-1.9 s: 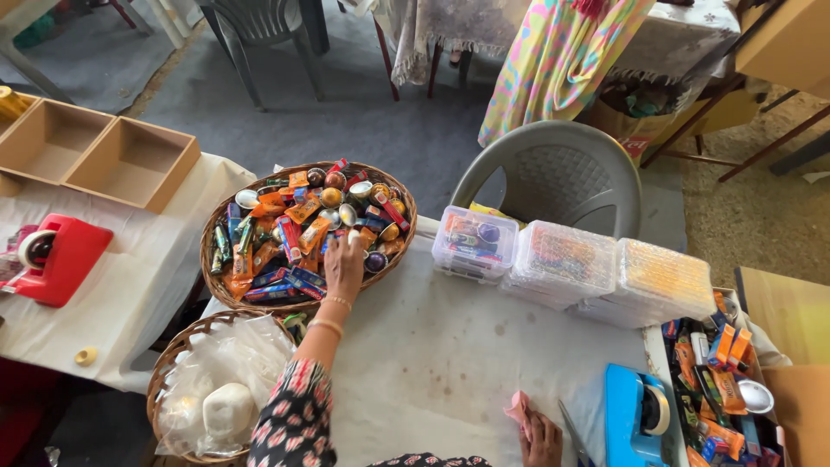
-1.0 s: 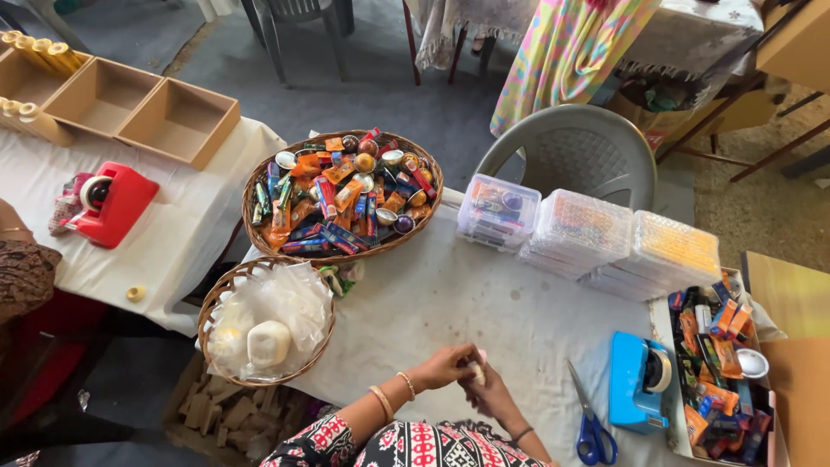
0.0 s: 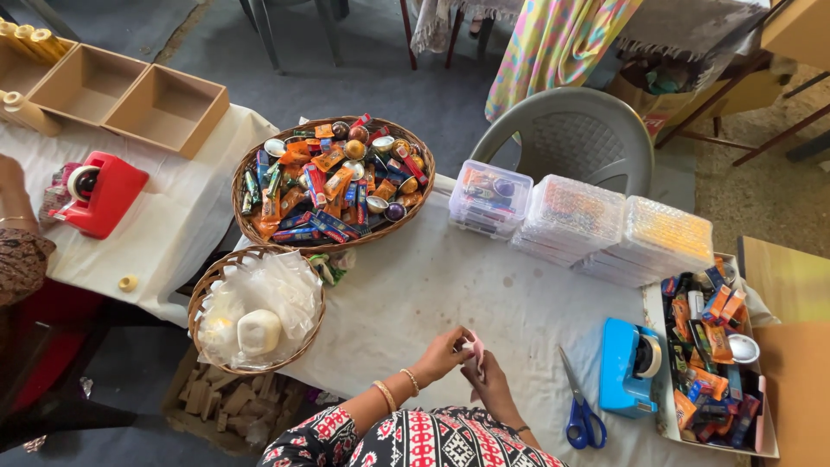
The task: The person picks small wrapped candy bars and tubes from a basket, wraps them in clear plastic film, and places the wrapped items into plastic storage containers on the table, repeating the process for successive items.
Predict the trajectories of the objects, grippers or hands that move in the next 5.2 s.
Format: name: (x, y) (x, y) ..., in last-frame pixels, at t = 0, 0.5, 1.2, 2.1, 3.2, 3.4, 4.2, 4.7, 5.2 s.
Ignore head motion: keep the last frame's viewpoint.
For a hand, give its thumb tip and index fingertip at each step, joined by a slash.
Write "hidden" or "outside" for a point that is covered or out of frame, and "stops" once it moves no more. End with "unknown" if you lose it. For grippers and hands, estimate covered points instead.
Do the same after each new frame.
white tube: (469, 346) (460, 337) (456, 325) stops
pink cloth: (477, 355) (504, 376) (503, 374) (504, 372) (476, 381) (478, 383) (461, 386) (508, 373) (507, 373)
red and blue wrapped bar: hidden hidden hidden (387, 231) (463, 386) (465, 388) (448, 381) (415, 307) (416, 309)
left hand: (473, 352)/(471, 341) (460, 325)/(459, 317) (401, 255)/(401, 247) (371, 248)/(376, 240) (450, 382)/(456, 369) (452, 385)/(458, 374) (445, 391)/(448, 376) (419, 308)/(410, 299) (406, 307)/(403, 293)
right hand: (465, 365)/(473, 358) (498, 392)/(509, 366) (494, 397)/(505, 362) (494, 392)/(506, 362) (469, 382)/(463, 375) (473, 379)/(461, 375) (454, 404)/(464, 391) (498, 396)/(514, 369) (497, 398)/(513, 373)

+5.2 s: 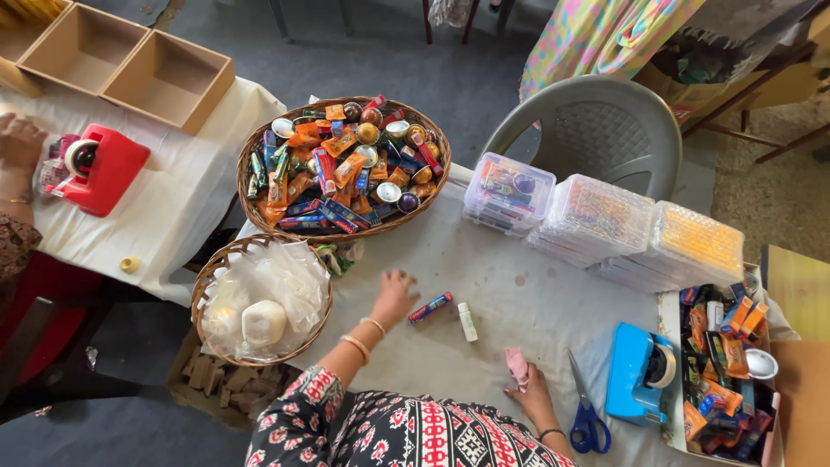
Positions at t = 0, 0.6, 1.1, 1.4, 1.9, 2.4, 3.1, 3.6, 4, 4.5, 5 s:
pink cloth: (516, 366) (517, 363) (516, 356) (490, 347) (485, 368) (517, 366) (511, 364) (517, 361) stops
orange candy packet: (348, 170) (348, 170) (375, 200) (456, 360) (448, 344) (447, 305) stops
gold round capsule: hidden hidden (318, 159) (318, 159) (318, 159) (318, 159) (318, 159) (317, 158) (316, 156) (315, 155) (403, 281)
left hand: (418, 296)/(416, 282) (363, 198)/(356, 172) (363, 215)/(366, 209) (452, 357)/(449, 354) (439, 348)/(441, 341) (434, 320)/(434, 313) (349, 203)/(354, 187) (326, 182)/(318, 148) (330, 181)/(318, 147) (321, 165)/(307, 150) (400, 285)/(399, 271)
right hand: (505, 390)/(523, 366) (505, 387)/(522, 366) (504, 382)/(523, 360) (493, 365)/(492, 348) (478, 380)/(478, 370) (503, 386)/(523, 345) (497, 392)/(517, 350) (502, 391)/(523, 351) (502, 387)/(523, 347) (503, 385)/(524, 346) (502, 379)/(523, 346)

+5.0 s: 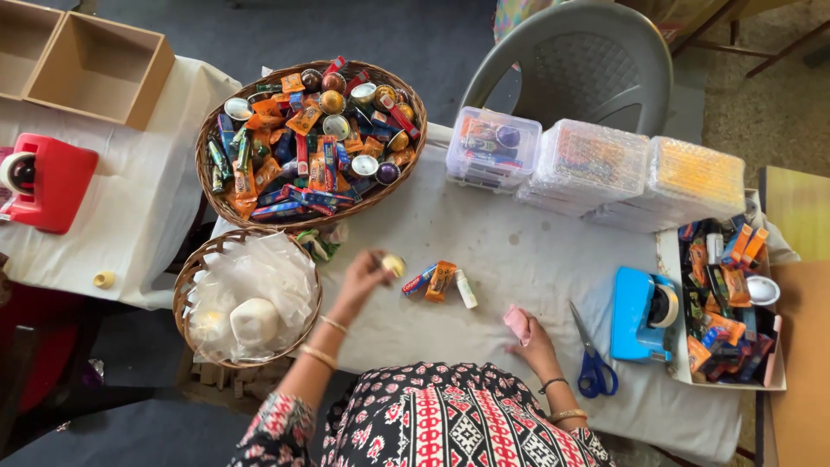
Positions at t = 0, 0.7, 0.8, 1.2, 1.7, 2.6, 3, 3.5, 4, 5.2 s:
pink cloth: (517, 324) (482, 342) (482, 340) (484, 347) (507, 358) (506, 358) (504, 355) (504, 352) (506, 348) (474, 352)
gold round capsule: (392, 266) (473, 351) (474, 352) (465, 339) (450, 306) (440, 290) (362, 183) stops
dark green wrapped bar: hidden hidden hidden hidden hidden hidden hidden hidden (346, 157) (456, 334)
left hand: (390, 270)/(387, 255) (477, 362)/(472, 342) (478, 362)/(471, 341) (463, 343)/(460, 330) (453, 310)/(444, 296) (445, 304)/(433, 281) (362, 183)/(350, 171) (343, 166)/(343, 167) (345, 163)/(334, 161) (445, 326)/(450, 317)
right hand: (505, 346)/(523, 311) (483, 334)/(474, 334) (490, 336)/(476, 334) (472, 344)/(472, 333) (499, 356)/(507, 350) (496, 362)/(513, 349) (496, 361)/(512, 351) (496, 363)/(510, 352) (498, 360)/(512, 350) (468, 356)/(463, 345)

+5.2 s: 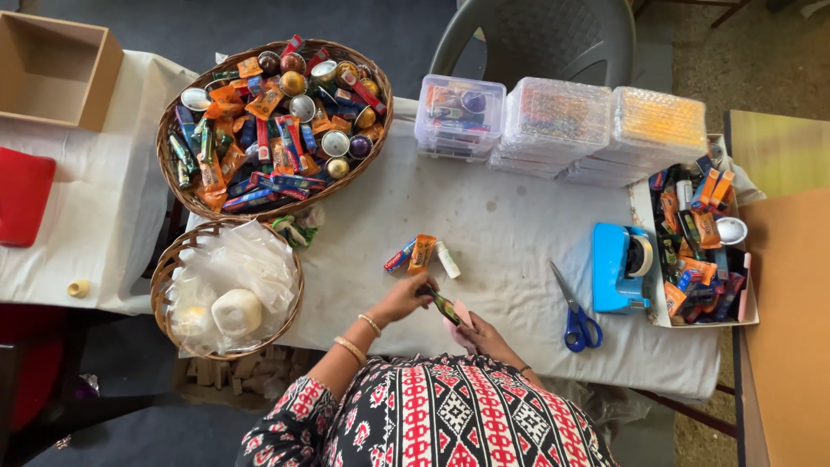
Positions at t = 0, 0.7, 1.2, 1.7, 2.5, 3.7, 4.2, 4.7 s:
pink cloth: (460, 318) (491, 298) (434, 265) (478, 259) (504, 288) (548, 271) stops
red and blue wrapped bar: (399, 256) (399, 256) (405, 240) (410, 218) stops
orange candy packet: (421, 253) (421, 253) (419, 240) (423, 219) (420, 226) stops
dark green wrapped bar: (445, 307) (435, 246) stops
clear plastic pouch: hidden hidden hidden hidden hidden hidden (257, 261) (301, 231)
white rounded weight: (237, 313) (237, 313) (237, 313) (237, 313) (237, 313) (213, 303) (199, 309) (208, 308)
left hand: (432, 299)/(435, 289) (422, 273)/(423, 243) (425, 277)/(424, 249) (430, 267)/(415, 229) (394, 329)/(389, 292) (239, 305)/(195, 288) (231, 306)/(179, 298) (235, 306)/(195, 294)
right hand: (458, 326)/(453, 316) (488, 306)/(498, 292) (443, 286)/(444, 259) (482, 270)/(490, 250) (522, 306)/(518, 284) (285, 285)/(283, 278) (268, 269)/(266, 263) (334, 256)/(333, 251)

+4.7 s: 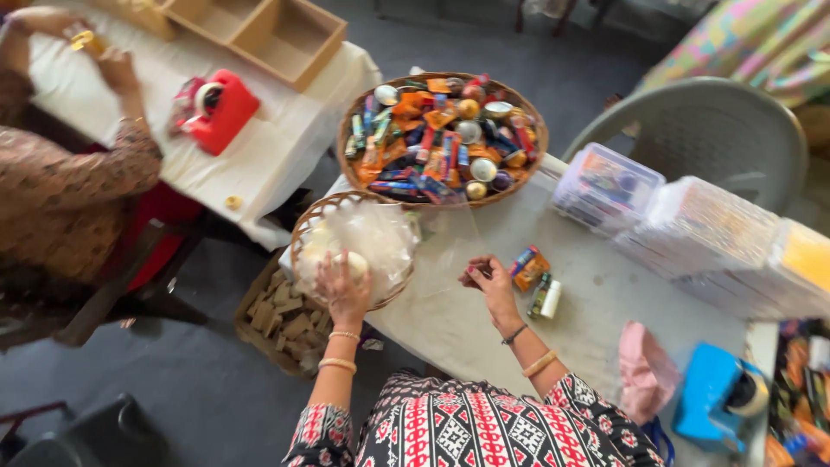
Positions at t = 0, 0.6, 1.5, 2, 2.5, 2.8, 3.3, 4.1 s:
clear plastic pouch: (450, 233) (551, 321) (556, 365) (553, 357) (582, 345) (580, 347) (588, 345) (563, 369)
white rounded weight: (350, 267) (365, 281) stops
left hand: (368, 275)/(347, 251) (530, 312)/(527, 313) (550, 365)/(538, 353) (558, 331)/(554, 336) (562, 327)/(549, 329) (566, 333)/(549, 332) (564, 330)/(551, 332) (567, 341)/(562, 339)
right hand: (471, 267)/(471, 262) (566, 350)/(573, 340) (565, 383)/(569, 370) (575, 373)/(558, 362) (604, 366)/(605, 364) (597, 365)/(601, 368) (617, 369)/(623, 372) (586, 391)/(563, 351)

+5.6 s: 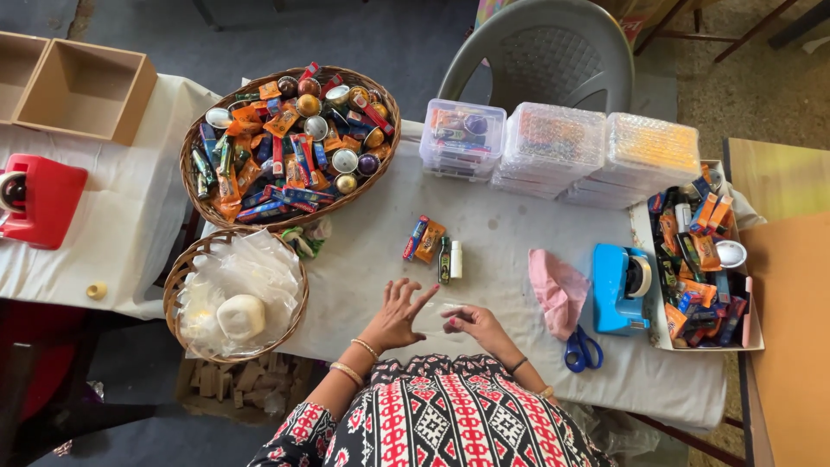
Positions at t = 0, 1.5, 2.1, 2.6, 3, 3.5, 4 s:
dark green wrapped bar: (445, 259) (494, 264) (477, 266) (455, 282) (434, 297) (416, 304) (421, 288)
clear plastic pouch: (438, 315) (434, 277) (434, 279) (437, 280) (428, 287) (428, 297) (431, 280)
left hand: (424, 342)/(436, 286) (420, 298)/(417, 248) (422, 302)/(414, 254) (430, 302)/(414, 256) (398, 285)/(390, 273) (402, 283)/(393, 275) (405, 265)/(403, 265)
right hand: (450, 321)/(441, 317) (501, 257)/(517, 252) (501, 264)/(511, 265) (479, 275)/(485, 274) (457, 288)/(461, 286) (456, 297)/(447, 295) (439, 301)/(437, 274)

